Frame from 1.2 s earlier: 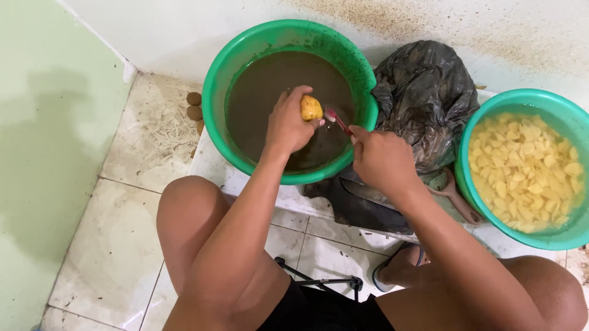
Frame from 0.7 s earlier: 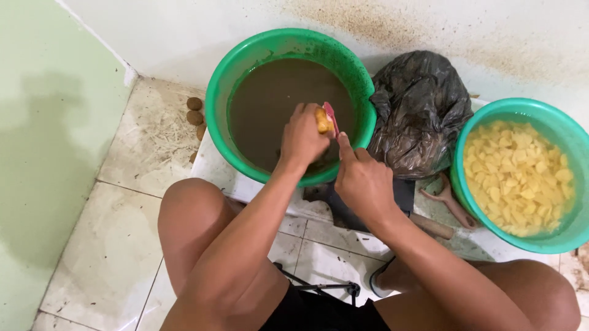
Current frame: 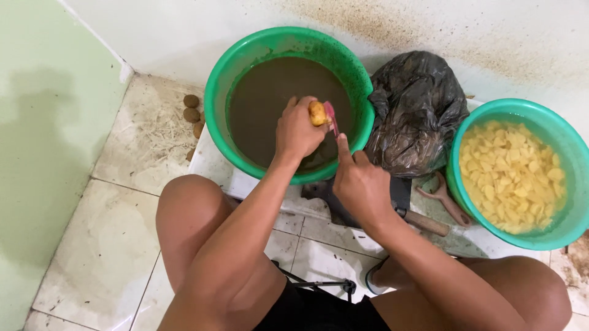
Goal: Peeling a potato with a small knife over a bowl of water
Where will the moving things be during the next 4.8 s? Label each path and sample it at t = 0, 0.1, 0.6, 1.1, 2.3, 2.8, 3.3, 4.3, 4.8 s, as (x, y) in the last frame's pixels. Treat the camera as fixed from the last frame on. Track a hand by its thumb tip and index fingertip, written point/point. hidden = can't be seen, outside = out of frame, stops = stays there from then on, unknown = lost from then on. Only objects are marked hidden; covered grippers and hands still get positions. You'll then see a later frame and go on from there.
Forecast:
small yellow-brown potato: (317, 113) (319, 112) (319, 109) (326, 122) (327, 117) (315, 109) (319, 119) (325, 126) (328, 125)
pink toothbrush: (336, 127) (338, 122) (340, 135) (352, 129) (348, 128) (332, 145) (342, 128) stops
left hand: (327, 126)/(316, 103) (331, 127)/(318, 101) (331, 124)/(319, 93) (330, 133)/(322, 104) (339, 131)/(333, 104) (327, 122)/(319, 93) (326, 134)/(322, 109) (331, 133)/(323, 119) (335, 133)/(322, 123)
right hand: (343, 164)/(340, 139) (345, 159)/(342, 134) (345, 142)/(338, 132) (371, 151)/(359, 136) (362, 153)/(356, 133) (349, 147)/(340, 142) (358, 152)/(348, 136) (350, 165)/(344, 140) (351, 166)/(344, 140)

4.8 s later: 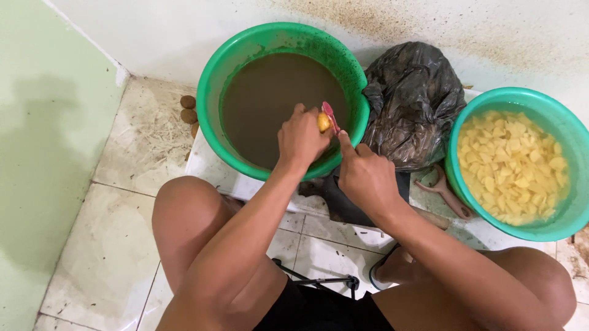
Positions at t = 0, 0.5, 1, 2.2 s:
pink toothbrush: (336, 127) (334, 126) (336, 119) (341, 114)
left hand: (330, 129)/(317, 119) (330, 127)/(317, 119) (333, 128)/(324, 112) (331, 121)/(320, 94)
right hand: (347, 162)/(340, 136) (346, 156)/(340, 132) (348, 148)/(341, 127) (356, 144)/(347, 122)

